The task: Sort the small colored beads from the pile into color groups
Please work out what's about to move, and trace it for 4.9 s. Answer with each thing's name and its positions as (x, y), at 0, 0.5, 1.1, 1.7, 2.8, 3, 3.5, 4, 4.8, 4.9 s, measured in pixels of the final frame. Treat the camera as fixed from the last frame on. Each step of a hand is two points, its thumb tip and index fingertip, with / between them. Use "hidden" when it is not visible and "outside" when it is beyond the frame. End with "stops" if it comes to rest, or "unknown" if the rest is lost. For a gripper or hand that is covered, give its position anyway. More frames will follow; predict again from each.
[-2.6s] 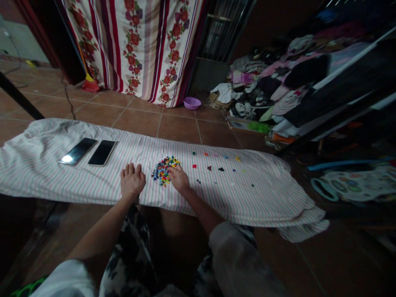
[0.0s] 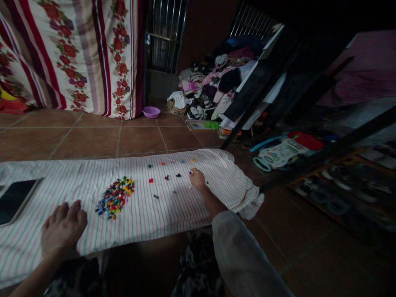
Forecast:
white bead: hidden hidden hidden hidden hidden (120, 194) (161, 193) (192, 186) (189, 189) (188, 189)
right hand: (193, 175)/(191, 171) (187, 182)/(182, 178) (154, 220)/(148, 218) (139, 212)/(132, 207) (123, 196)/(119, 196) (123, 198)/(119, 197) (166, 196)/(161, 193) (194, 189)/(190, 186) (191, 190)/(187, 188) (191, 190)/(188, 188)

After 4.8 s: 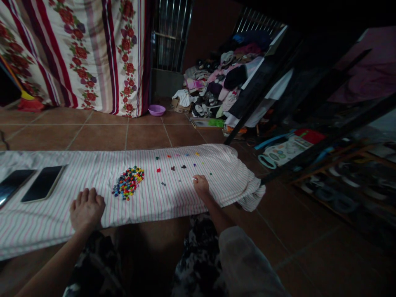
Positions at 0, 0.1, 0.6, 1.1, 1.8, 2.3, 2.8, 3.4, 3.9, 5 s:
white bead: hidden hidden hidden hidden hidden (132, 170) (153, 174) (197, 180) (195, 178) (198, 179)
right hand: (196, 181)/(192, 179) (196, 181)/(192, 179) (196, 179)/(194, 176) (153, 174)/(149, 174) (135, 174)/(132, 175) (133, 173)/(132, 174) (155, 179)/(151, 176) (199, 184)/(196, 181) (197, 180)/(194, 176) (201, 179)/(198, 176)

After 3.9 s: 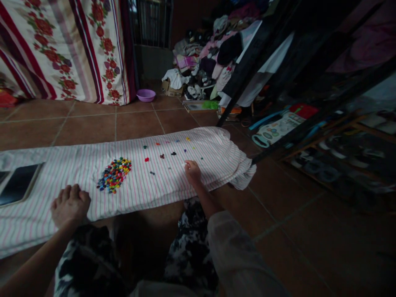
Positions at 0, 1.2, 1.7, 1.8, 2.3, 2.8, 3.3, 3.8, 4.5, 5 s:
pale blue bead: hidden hidden hidden hidden hidden hidden (112, 171) (125, 177) (170, 168) (169, 168)
right hand: (188, 166)/(185, 162) (192, 165)/(188, 162) (180, 165)/(177, 163) (166, 168)/(164, 166) (128, 181)/(123, 181) (117, 175)/(114, 176) (113, 174)/(111, 175) (126, 181)/(124, 180) (173, 172)/(171, 167) (171, 170)/(169, 167)

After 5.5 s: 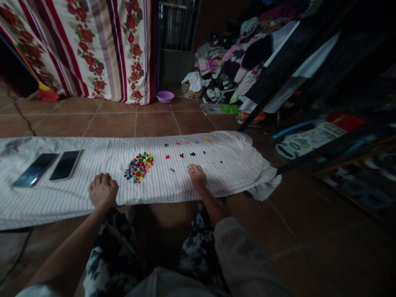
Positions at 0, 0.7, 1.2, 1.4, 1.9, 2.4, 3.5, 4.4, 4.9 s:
pale blue bead: hidden hidden hidden hidden (126, 169) (148, 163) (188, 169) stops
right hand: (190, 170)/(189, 166) (149, 167)/(146, 166) (130, 172)/(129, 175) (129, 171)/(129, 174) (128, 170)/(127, 171) (149, 166)/(149, 165) (189, 170)/(189, 166) (157, 167)/(154, 166) (129, 169)/(127, 169)

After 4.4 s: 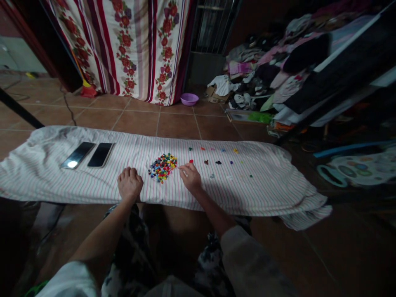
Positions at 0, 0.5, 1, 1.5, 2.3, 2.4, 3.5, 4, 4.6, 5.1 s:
pale blue bead: hidden hidden (151, 165) (155, 162) (210, 175) (217, 179) stops
right hand: (181, 171)/(178, 169) (154, 168)/(152, 167) (154, 167)/(153, 168) (156, 165)/(153, 164) (210, 177)/(208, 175) (219, 182)/(216, 180) (220, 180)/(216, 177) (188, 170)/(185, 169) (166, 164)/(162, 164) (165, 162)/(162, 160)

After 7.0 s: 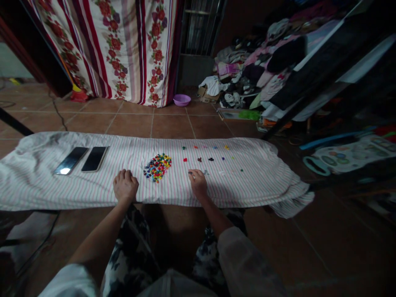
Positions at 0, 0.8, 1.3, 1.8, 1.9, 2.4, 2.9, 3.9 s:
gray bead: hidden hidden hidden hidden (155, 165) (166, 168) (191, 175) (190, 172)
right hand: (191, 174)/(187, 171) (185, 172)/(182, 169) (158, 169)/(154, 168) (155, 168)/(153, 168) (155, 167)/(153, 168) (169, 169)/(168, 169) (194, 178)/(192, 177) (190, 174)/(189, 170)

